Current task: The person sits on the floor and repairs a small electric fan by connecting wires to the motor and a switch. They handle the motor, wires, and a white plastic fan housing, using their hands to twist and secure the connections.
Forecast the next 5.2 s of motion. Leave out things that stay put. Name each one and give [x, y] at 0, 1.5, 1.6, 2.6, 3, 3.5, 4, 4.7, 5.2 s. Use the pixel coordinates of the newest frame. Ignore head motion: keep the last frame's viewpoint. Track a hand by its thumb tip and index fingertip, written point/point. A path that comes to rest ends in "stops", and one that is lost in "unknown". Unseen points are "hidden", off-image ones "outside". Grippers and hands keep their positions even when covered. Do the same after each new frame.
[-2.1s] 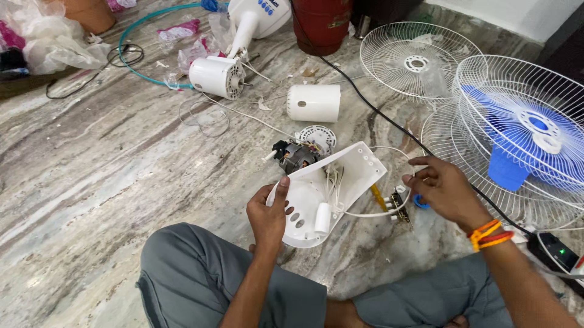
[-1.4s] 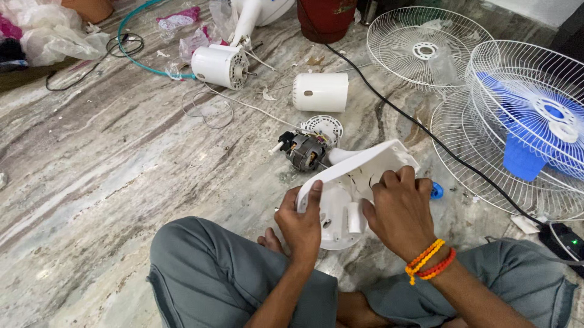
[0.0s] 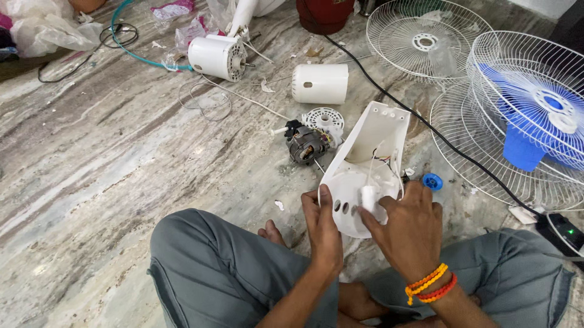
white plastic fan housing: [367, 169] [375, 168] [377, 167] [365, 169] [354, 170] [332, 173] [338, 176] [329, 174] [325, 173]
white cable with thin wire ends: [387, 167] [399, 183] [399, 184] [385, 186] [392, 177] [373, 188] [375, 186] [367, 191] [364, 190]
left hand: [320, 189]/[329, 196] [351, 218]/[349, 214] [356, 218]/[365, 213] [344, 206]/[341, 191] [370, 212]/[363, 195] [361, 205]/[348, 189] [343, 194]/[344, 191] stops
right hand: [361, 211]/[385, 207] [379, 219]/[398, 208] [377, 220]/[395, 210] [403, 201]/[400, 199] [406, 192]/[396, 191] [401, 196]/[387, 193] [410, 191]/[397, 189] [398, 197]/[384, 196] [396, 196]/[383, 194]

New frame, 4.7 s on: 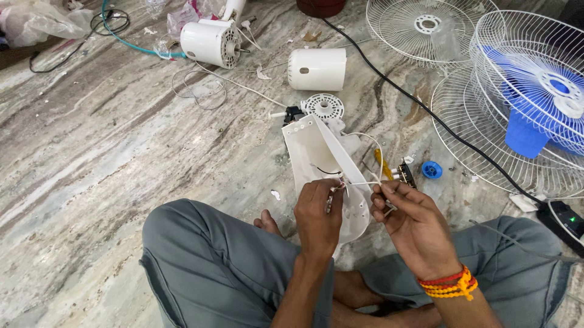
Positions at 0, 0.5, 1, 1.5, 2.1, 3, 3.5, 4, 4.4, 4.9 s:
white plastic fan housing: [324, 166] [320, 165] [324, 164] [328, 173] [333, 172] [339, 197] [345, 208] [350, 212] [354, 216] [359, 218]
black push-button switch: [405, 174] [405, 174] [405, 174] [405, 174] [404, 174] [394, 157] [377, 187] [375, 196] [377, 194] [389, 195]
white cable with thin wire ends: [362, 183] [360, 182] [363, 182] [355, 180] [360, 183] [357, 187] [348, 180] [358, 183] [359, 187] [369, 191]
left hand: [340, 188]/[337, 181] [341, 186]/[338, 181] [339, 191]/[337, 182] [338, 188]/[329, 176] [339, 186]/[339, 177] [339, 186]/[341, 176] [341, 183]/[338, 176] [348, 185]/[351, 177] [353, 186]/[354, 179] [366, 195]/[369, 188]
right hand: [394, 189]/[380, 188] [392, 188]/[380, 186] [396, 188]/[382, 185] [383, 189]/[372, 193] [398, 183]/[413, 178] [403, 170]/[409, 152] [398, 191]/[392, 171] [393, 203]/[393, 181] [403, 194]/[401, 169] [420, 191]/[413, 172]

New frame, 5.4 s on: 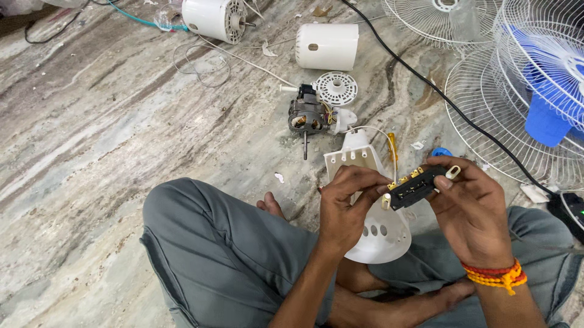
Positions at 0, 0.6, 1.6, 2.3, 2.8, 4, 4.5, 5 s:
white plastic fan housing: [372, 210] [371, 209] [372, 204] [375, 206] [374, 207] [331, 200] [341, 198] [341, 198]
black push-button switch: [415, 188] [421, 192] [442, 192] [431, 193] [432, 194] [390, 200] [324, 179] [273, 160]
white cable with thin wire ends: [387, 186] [385, 198] [399, 209] [399, 210] [385, 211] [321, 213] [318, 216] [311, 208]
left hand: [385, 190]/[388, 181] [379, 185]/[378, 179] [396, 197]/[392, 192] [397, 198]/[390, 188] [382, 197]/[380, 189] [321, 192]/[312, 184] [325, 198]/[318, 166] [270, 166]/[262, 164]
right hand: [442, 180]/[431, 161] [447, 183]/[433, 166] [468, 182]/[449, 168] [457, 182]/[439, 168] [458, 183]/[440, 168] [412, 186]/[399, 175] [349, 175]/[346, 161] [323, 218]/[323, 208]

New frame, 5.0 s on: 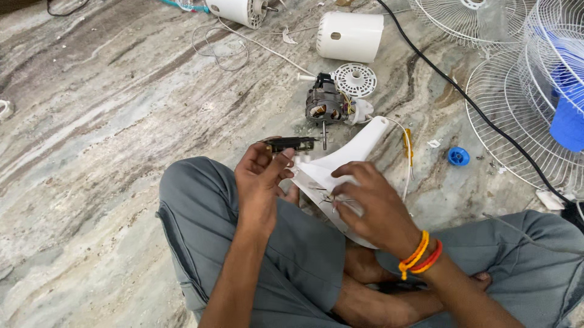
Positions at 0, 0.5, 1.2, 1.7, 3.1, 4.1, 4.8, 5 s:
black push-button switch: [292, 146] [290, 149] [333, 173] [337, 177] [327, 182] [333, 178] [323, 170] [323, 167]
white cable with thin wire ends: [328, 195] [330, 194] [364, 194] [362, 193] [359, 180] stops
left hand: [289, 151]/[280, 149] [291, 153]/[282, 149] [331, 162]/[335, 165] [344, 175]/[341, 153] [354, 175]/[350, 176] [356, 181]/[357, 175] [353, 179]/[351, 182] [352, 177]/[352, 180]
right hand: [338, 207]/[339, 197] [340, 212]/[340, 202] [378, 183]/[372, 176] [369, 186]/[366, 177] [365, 185]/[360, 178] [371, 184]/[362, 180] [365, 186]/[362, 178] [363, 186]/[361, 179]

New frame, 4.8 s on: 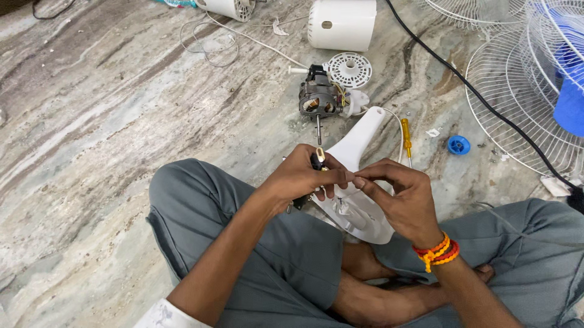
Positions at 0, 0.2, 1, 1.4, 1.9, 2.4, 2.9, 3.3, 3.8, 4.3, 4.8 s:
black push-button switch: [315, 169] [316, 166] [317, 164] [327, 176] [333, 151] [339, 156] [341, 155] [340, 158] [340, 160] [340, 161] [343, 170]
white cable with thin wire ends: [353, 178] [352, 178] [351, 176] [359, 189] [360, 185] [362, 178] [361, 177] [361, 178] [360, 179] [360, 180] [367, 186]
left hand: [346, 177]/[344, 181] [346, 175]/[346, 178] [344, 173]/[344, 176] [336, 144]/[332, 148] [335, 151]/[327, 129] [342, 161]/[327, 144] [342, 163]/[325, 147] [344, 166]/[328, 149] [345, 170]/[329, 153] [342, 172]/[333, 153] [345, 182]/[337, 159]
right hand: [359, 184]/[355, 175] [357, 184]/[355, 177] [357, 183]/[355, 176] [366, 176]/[363, 170] [367, 171]/[362, 167] [364, 157]/[365, 151] [363, 157]/[365, 150] [362, 158]/[363, 151] [361, 159]/[362, 153] [360, 166]/[362, 150] [364, 175]/[361, 166]

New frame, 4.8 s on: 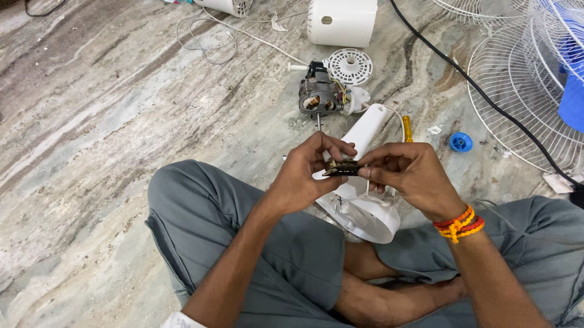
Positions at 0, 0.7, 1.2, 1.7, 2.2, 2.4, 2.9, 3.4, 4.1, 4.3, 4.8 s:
black push-button switch: [343, 169] [343, 157] [345, 156] [344, 156] [345, 157] [344, 157] [341, 155] [333, 148] [330, 149] [336, 150] [339, 168]
white cable with thin wire ends: [368, 185] [366, 177] [365, 173] [365, 173] [366, 173] [365, 174] [363, 172] [341, 196] [337, 186] [348, 183] [354, 181]
left hand: [345, 181]/[337, 158] [343, 161]/[332, 144] [346, 162]/[333, 143] [347, 162]/[333, 142] [348, 164]/[333, 143] [347, 163]/[334, 142] [342, 158]/[331, 139] [332, 146]/[320, 136] [332, 148]/[321, 138] [338, 156]/[324, 142] [346, 175]/[332, 157]
right hand: [365, 174]/[361, 164] [364, 171]/[359, 163] [376, 148]/[369, 145] [366, 158]/[362, 153] [365, 157]/[360, 154] [365, 159]/[361, 153] [368, 154]/[360, 149] [351, 222]/[336, 206] [340, 184]/[341, 179] [356, 183]/[357, 179] [362, 179]/[364, 172]

